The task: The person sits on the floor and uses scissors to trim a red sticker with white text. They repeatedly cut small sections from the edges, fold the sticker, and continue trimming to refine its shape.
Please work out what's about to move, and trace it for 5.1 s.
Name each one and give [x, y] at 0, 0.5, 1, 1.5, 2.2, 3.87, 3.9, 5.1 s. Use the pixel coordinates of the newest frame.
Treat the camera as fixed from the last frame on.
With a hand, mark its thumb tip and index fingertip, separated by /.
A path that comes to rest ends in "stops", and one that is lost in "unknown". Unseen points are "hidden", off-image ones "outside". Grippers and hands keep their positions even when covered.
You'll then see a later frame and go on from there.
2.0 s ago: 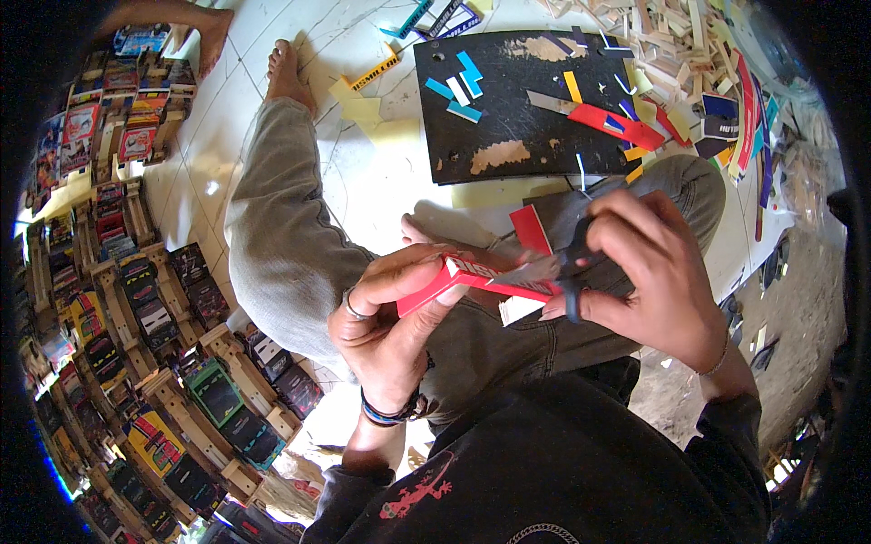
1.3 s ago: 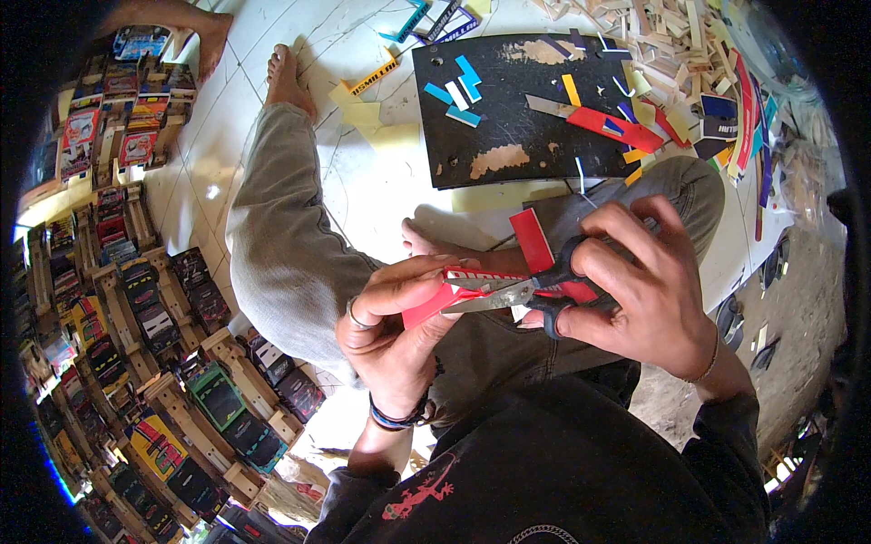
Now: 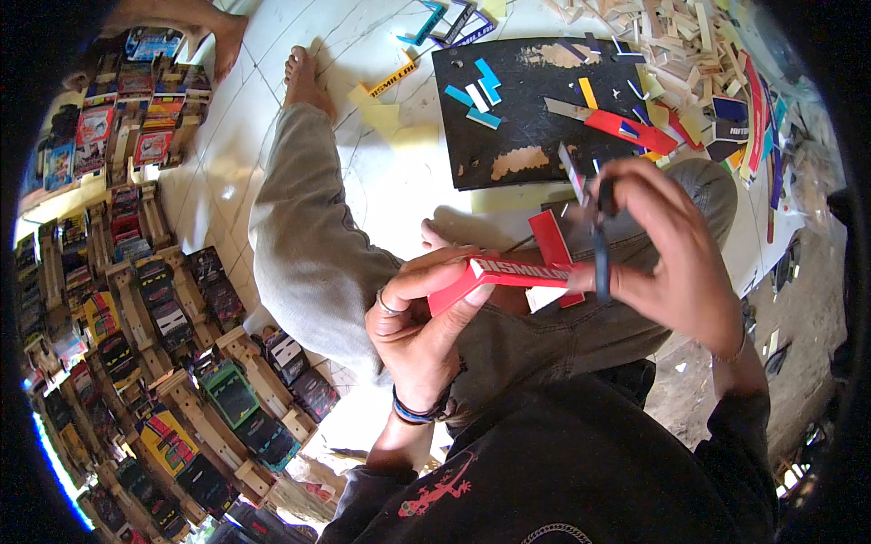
scissors with black and red handles: [589, 211] [555, 127] stops
red sticker-covered piece with white BISMILLAH text: [510, 273] [526, 326] [505, 292] [513, 321] [512, 329] [521, 257] [521, 257] [544, 299]
left hand: [483, 299]/[454, 273] [438, 311]/[448, 259] [440, 305]/[433, 259] [455, 337]/[428, 200] [441, 351]/[440, 190] [509, 254]/[523, 243] [511, 255]/[523, 245] [545, 282]/[550, 266]
right hand: [582, 270]/[619, 219] [580, 131]/[570, 122] [521, 335]/[527, 331] [527, 370]/[530, 357] [524, 386]/[539, 359] [585, 219]/[587, 194] [588, 220]/[586, 193] [573, 256]/[556, 227]

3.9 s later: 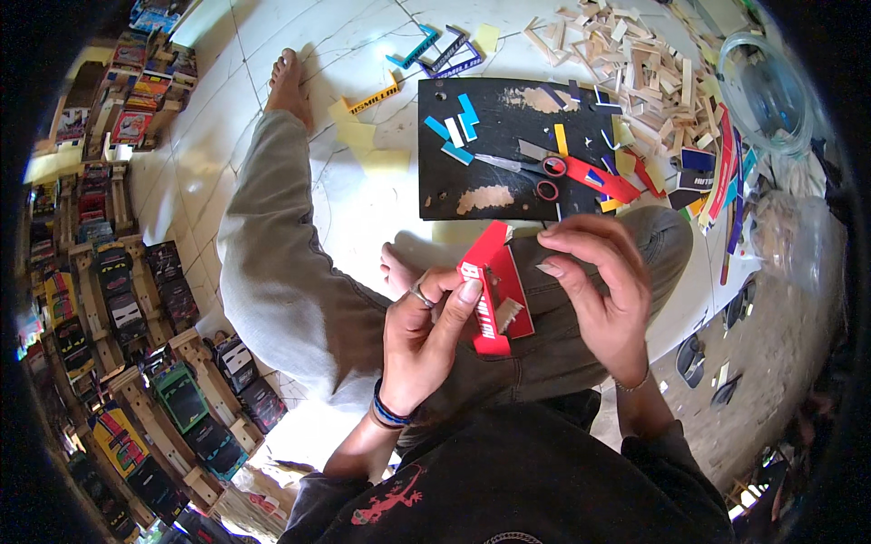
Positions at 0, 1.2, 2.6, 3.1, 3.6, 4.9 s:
red sticker-covered piece with white BISMILLAH text: [480, 291] [499, 332] [454, 302] [471, 248] [457, 251] [452, 245]
left hand: [471, 289]/[483, 280] [501, 316]/[506, 301] [419, 265]/[446, 255] [465, 295]/[434, 247] [470, 311]/[462, 275] [478, 305]/[393, 231]
right hand: [547, 263]/[548, 238] [529, 293]/[516, 267] [518, 316]/[501, 277] [531, 287]/[519, 271] [507, 304]/[501, 287] [490, 301]/[498, 272]

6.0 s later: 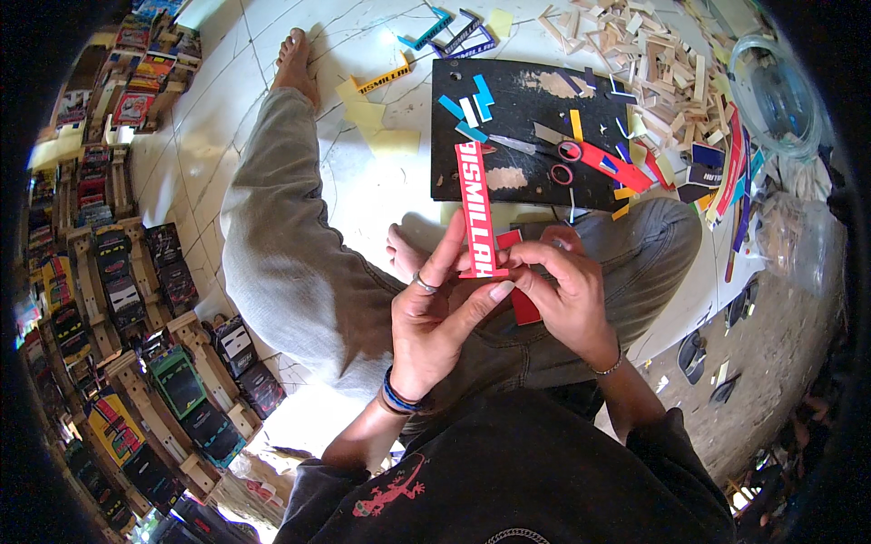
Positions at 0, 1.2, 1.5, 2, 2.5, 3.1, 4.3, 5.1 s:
red sticker-covered piece with white BISMILLAH text: [476, 214] [454, 224] [447, 226] [462, 230] [470, 214] [481, 209] [510, 249] [496, 265]
left hand: [499, 293]/[461, 213] [472, 272]/[427, 226] [470, 276]/[416, 230] [479, 282]/[432, 231] [475, 285]/[420, 224] [483, 297]/[419, 213] [496, 309]/[475, 257] [495, 303]/[459, 232]
right hand: [510, 271]/[512, 254] [501, 272]/[489, 242] [499, 271]/[487, 242] [505, 275]/[493, 247] [500, 289]/[503, 238] [496, 298]/[505, 279] [536, 294]/[525, 275] [532, 290]/[529, 272]

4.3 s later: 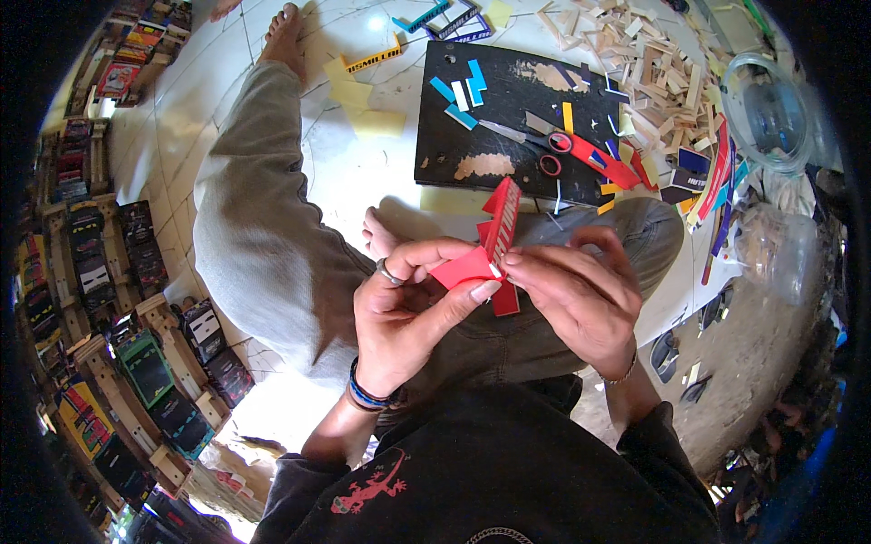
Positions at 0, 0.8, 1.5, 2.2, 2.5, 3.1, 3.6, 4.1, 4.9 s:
scissors with black and red handles: [528, 140] [528, 140] [529, 141] [565, 207] [515, 254] [506, 252] [507, 253] [507, 252] [550, 181]
red sticker-covered piece with white BISMILLAH text: [499, 234] [483, 250] [493, 219] [490, 236] [476, 221] [483, 231] [488, 233] [488, 233] [498, 240]
left hand: [481, 295]/[463, 241] [480, 290]/[445, 215] [470, 293]/[446, 237] [457, 280]/[416, 196] [424, 264]/[411, 204] [418, 274]/[419, 207] [421, 274]/[429, 206] [424, 271]/[433, 204] unknown
right hand: [523, 282]/[515, 261] [518, 279]/[518, 258] [560, 167]/[563, 144] [580, 254]/[550, 247] [535, 284]/[555, 252] [542, 279]/[562, 234] [542, 276]/[567, 235] [548, 278]/[568, 235] [575, 226]/[595, 189]

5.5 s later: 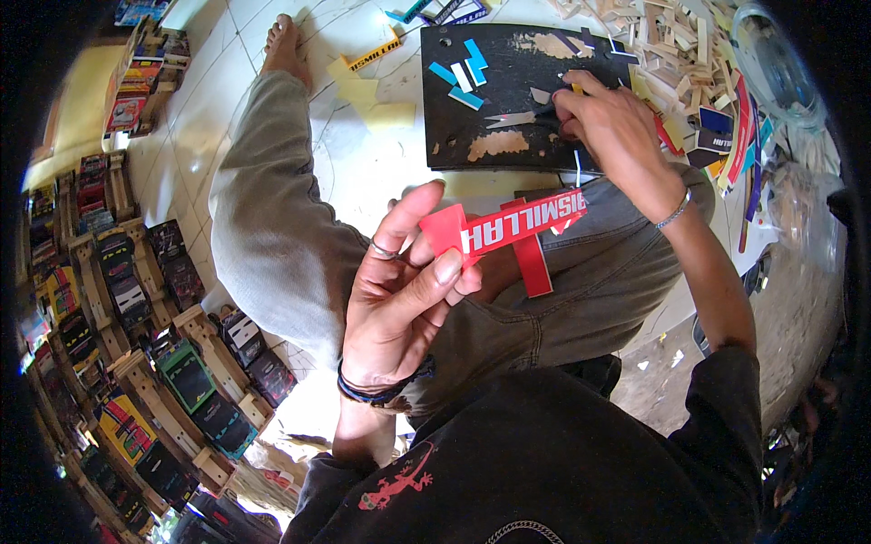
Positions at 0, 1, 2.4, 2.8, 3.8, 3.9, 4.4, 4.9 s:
scissors with black and red handles: [539, 117] [536, 117] [536, 117] [541, 110] [555, 248] [543, 284] [500, 255] [509, 258]
red sticker-covered piece with white BISMILLAH text: [517, 224] [508, 246] [508, 236] [492, 203] [475, 184] [475, 184] [481, 190] [483, 191]
left hand: [441, 275]/[420, 182] [481, 259]/[472, 227] [471, 243]/[426, 193] [467, 232]/[452, 198] [441, 216]/[424, 195] [439, 219]/[420, 199] [435, 220]/[414, 197] [439, 223]/[421, 201]
right hand: [575, 118]/[577, 114] [518, 254]/[514, 232] [521, 231]/[505, 234] [580, 128]/[566, 105] [562, 286]/[552, 269] [538, 309]/[544, 290] [510, 302]/[534, 270] [516, 307]/[547, 278]

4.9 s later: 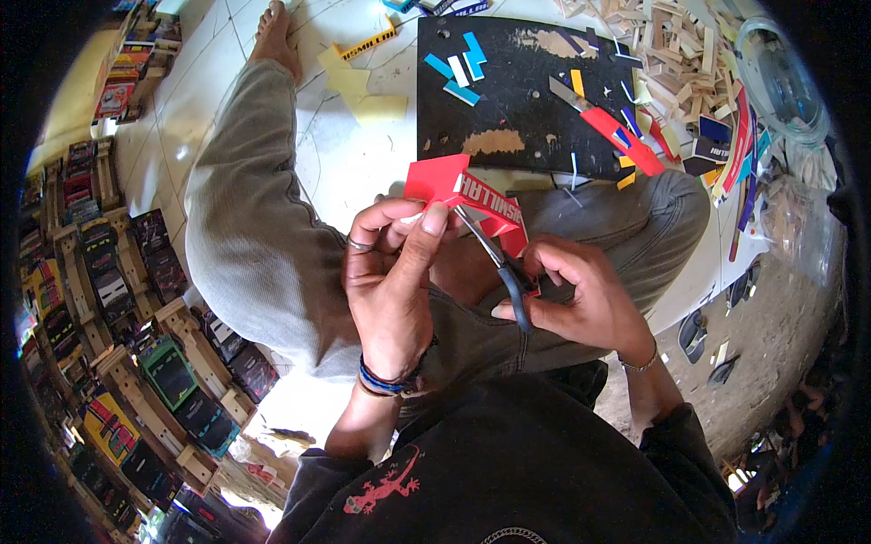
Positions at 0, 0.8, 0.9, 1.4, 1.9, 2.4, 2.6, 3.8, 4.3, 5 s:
scissors with black and red handles: [501, 264] [513, 268] [514, 267] [524, 262] [534, 261] [568, 177] [543, 131] [528, 131] stops
red sticker-covered piece with white BISMILLAH text: [476, 193] [476, 192] [478, 192] [477, 194] [469, 201] [477, 190] [478, 202] [524, 272] [531, 294] [528, 289]
left hand: [429, 226]/[410, 202] [433, 228]/[423, 199] [435, 229]/[425, 200] [445, 232]/[435, 206] [454, 237]/[451, 212] [442, 226]/[430, 200] [435, 233]/[422, 206] [467, 266]/[464, 232] [486, 282]/[490, 259] [494, 285]/[470, 268]
right hand: [505, 313]/[539, 285] [523, 324]/[545, 293] [524, 324]/[545, 294] [536, 321]/[561, 294] [549, 323]/[576, 297] [574, 223]/[593, 194] [573, 152]/[588, 135] [522, 228]/[496, 251] [538, 248]/[499, 270] [512, 268]/[499, 260]

